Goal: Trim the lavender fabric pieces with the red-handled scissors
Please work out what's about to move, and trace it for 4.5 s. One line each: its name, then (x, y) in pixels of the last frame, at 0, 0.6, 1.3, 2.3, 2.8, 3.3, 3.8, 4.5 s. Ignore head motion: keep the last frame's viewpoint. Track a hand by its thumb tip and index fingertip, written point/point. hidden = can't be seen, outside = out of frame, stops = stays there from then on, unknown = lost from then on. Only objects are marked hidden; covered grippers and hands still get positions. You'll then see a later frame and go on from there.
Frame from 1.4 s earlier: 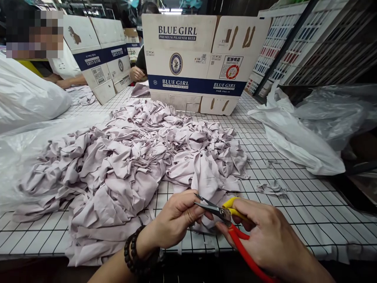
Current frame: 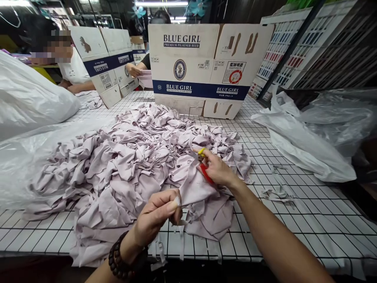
red and yellow handled scissors: hidden (272, 191) (230, 198) (224, 201) (240, 217) (228, 222) (229, 225) (229, 228)
lavender fabric piece: (196, 186) (192, 196) (192, 182) (192, 182) (194, 180) (194, 181) stops
left hand: (176, 204)/(175, 224) (152, 178)/(147, 196) (171, 191)/(166, 200) (200, 209)/(206, 219) (204, 203)/(210, 215) (203, 209)/(204, 223) (204, 211)/(210, 225) (204, 211)/(210, 228)

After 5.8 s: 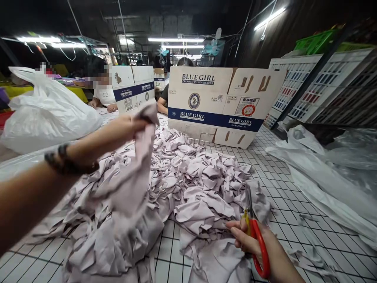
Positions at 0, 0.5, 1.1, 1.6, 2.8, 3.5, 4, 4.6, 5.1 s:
red and yellow handled scissors: (252, 221) (221, 169) (286, 205) outside (254, 257) (246, 269) outside outside outside
lavender fabric piece: hidden (209, 167) (233, 199) (263, 275) outside (203, 279) outside outside outside
left hand: (141, 121)/(148, 132) (204, 175)/(203, 168) (207, 192)/(208, 169) (220, 216)/(222, 213) (219, 279)/outside (198, 274)/outside (209, 270)/outside (212, 277)/outside (211, 275)/outside
right hand: (232, 225)/(241, 232) (214, 172)/(216, 172) (258, 210)/(269, 206) (336, 222)/(364, 219) (222, 251)/(233, 251) (215, 272)/(225, 272) outside outside outside

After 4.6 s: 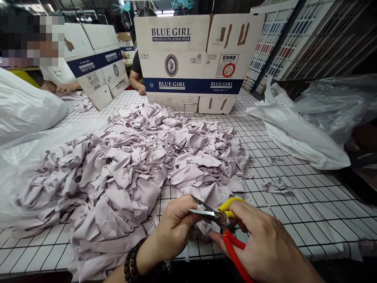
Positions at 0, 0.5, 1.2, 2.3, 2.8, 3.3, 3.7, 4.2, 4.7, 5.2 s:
red and yellow handled scissors: (226, 226) (226, 227) (245, 206) (293, 162) (197, 197) (243, 206) (231, 218) (220, 237) (193, 200) (192, 198)
lavender fabric piece: (205, 220) (204, 221) (210, 211) (198, 191) (162, 219) (164, 178) (182, 182) (177, 188) (165, 188) (169, 181)
left hand: (205, 210)/(210, 226) (204, 208)/(210, 225) (202, 206)/(205, 224) (144, 165)/(153, 171) (134, 188)/(138, 216) (168, 92)/(172, 111) (198, 202)/(202, 234) (188, 223)/(196, 223) (170, 214)/(183, 218) (169, 201)/(181, 211)
right hand: (218, 230)/(228, 226) (214, 228)/(231, 232) (226, 219)/(234, 217) (257, 179)/(268, 175) (189, 201)/(194, 191) (220, 223)/(217, 220) (210, 222)/(205, 221) (196, 231)/(200, 230) (175, 209)/(176, 198) (176, 206)/(181, 199)

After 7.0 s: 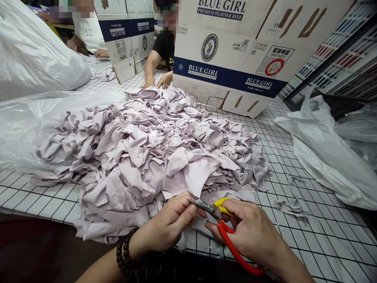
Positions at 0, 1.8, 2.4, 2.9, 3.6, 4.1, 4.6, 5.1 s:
red and yellow handled scissors: (221, 218) (276, 146) outside (249, 160) (250, 151) (250, 156) (230, 193) (227, 187)
lavender fabric piece: hidden (225, 154) (250, 163) (208, 160) (210, 150) (209, 154) (206, 159) (205, 157)
left hand: (198, 206)/(204, 219) (215, 130)/(216, 114) (220, 160)/(203, 173) (183, 133)/(179, 128) (216, 177)/(210, 171) (215, 188)/(217, 191) (216, 193)/(219, 202) (206, 187)/(211, 198)
right hand: (209, 222)/(226, 226) (252, 145)/(256, 149) (344, 131)/(355, 134) (225, 166)/(233, 163) (226, 154)/(233, 157) (226, 160)/(234, 163) (210, 191)/(219, 190) (208, 189)/(212, 187)

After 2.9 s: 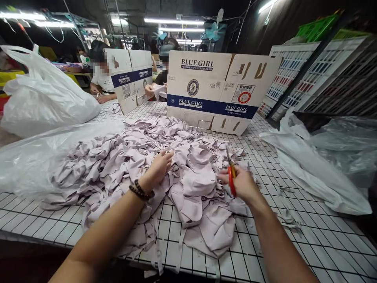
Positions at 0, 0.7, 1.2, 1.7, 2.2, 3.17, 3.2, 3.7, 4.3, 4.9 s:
red and yellow handled scissors: (231, 172) (224, 164) (225, 168) (212, 201) (211, 197) (216, 216) (216, 216) (216, 219) (215, 219) (228, 204)
lavender fabric piece: (198, 175) (196, 165) (193, 169) (191, 173) (191, 171) (191, 174) (191, 174) (190, 175) (190, 177) (190, 178)
left hand: (175, 153)/(172, 149) (204, 189)/(200, 184) (196, 195)/(202, 200) (197, 199)/(203, 209) (191, 196)/(198, 207) (194, 204)/(194, 216) (195, 203)/(194, 217) (195, 203)/(196, 218) (195, 204)/(195, 219) (180, 191)/(185, 199)
right hand: (212, 179)/(219, 176) (206, 167)/(214, 170) (207, 173)/(215, 175) (195, 199)/(204, 199) (195, 199)/(200, 198) (207, 222)/(214, 216) (207, 222)/(215, 217) (206, 222)/(216, 224) (205, 220)/(220, 228) (211, 208)/(218, 200)

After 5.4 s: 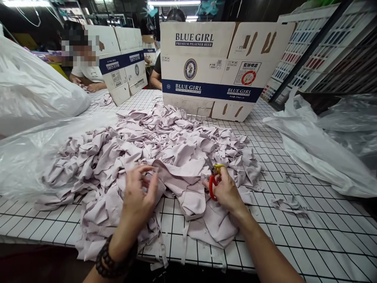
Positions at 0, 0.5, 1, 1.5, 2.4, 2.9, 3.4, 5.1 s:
red and yellow handled scissors: (214, 177) (220, 196) (209, 190) (201, 183) (208, 199) (209, 201) (210, 203) (239, 150)
lavender fabric piece: (186, 179) (186, 173) (186, 175) (184, 169) (185, 175) (185, 176) (185, 176) hidden
left hand: (163, 175)/(159, 172) (206, 185)/(210, 191) (195, 189)/(199, 194) (183, 185)/(189, 193) (190, 189)/(192, 201) (189, 189)/(193, 201) (190, 189)/(195, 201) (209, 137)/(202, 149)
right hand: (203, 179)/(212, 175) (203, 196)/(210, 193) (194, 191)/(201, 187) (181, 188)/(187, 184) (199, 208)/(209, 202) (199, 207)/(211, 206) (201, 205)/(215, 209) (221, 150)/(229, 155)

